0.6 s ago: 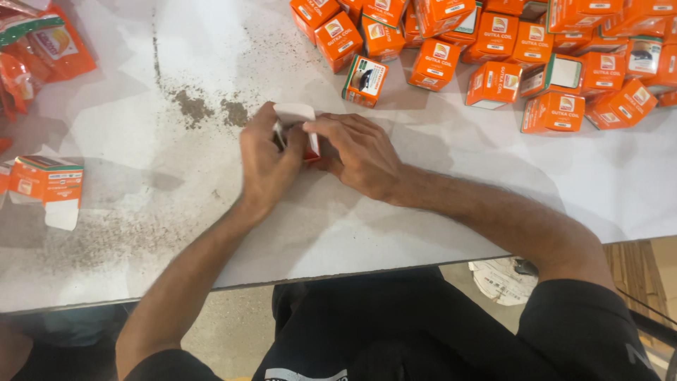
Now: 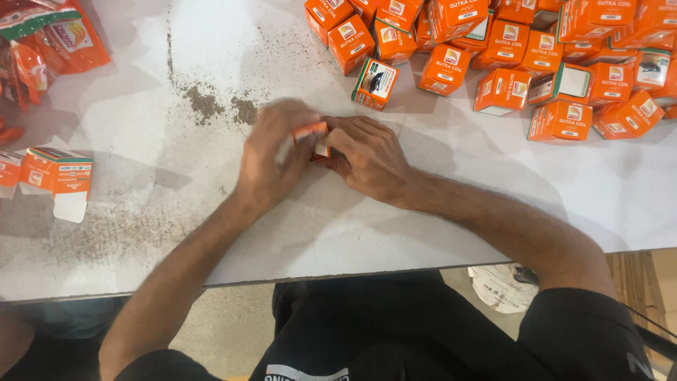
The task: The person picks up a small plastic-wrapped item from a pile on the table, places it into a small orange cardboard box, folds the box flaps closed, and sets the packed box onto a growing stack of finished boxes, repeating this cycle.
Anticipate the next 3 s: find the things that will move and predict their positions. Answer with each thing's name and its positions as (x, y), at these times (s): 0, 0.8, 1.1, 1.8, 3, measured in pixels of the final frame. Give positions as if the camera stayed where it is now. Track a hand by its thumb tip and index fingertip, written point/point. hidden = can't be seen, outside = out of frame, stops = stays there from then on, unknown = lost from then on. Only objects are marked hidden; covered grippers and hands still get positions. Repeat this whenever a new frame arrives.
small orange cardboard box: (312, 141) (377, 37) (400, 68) stops
small orange cardboard box: hidden hidden (225, 9) (316, 128) (330, 140)
orange plastic-wrapped item: hidden hidden hidden (76, 30) (315, 133)
left hand: (310, 146)/(310, 125) (193, 47)/(158, 11) (230, 54)/(219, 26) (145, 77)/(146, 47) (308, 135)/(296, 119)
right hand: (324, 164)/(331, 144) (350, 97)/(402, 45) (316, 150)/(339, 75) (311, 156)/(313, 103) (322, 169)/(319, 121)

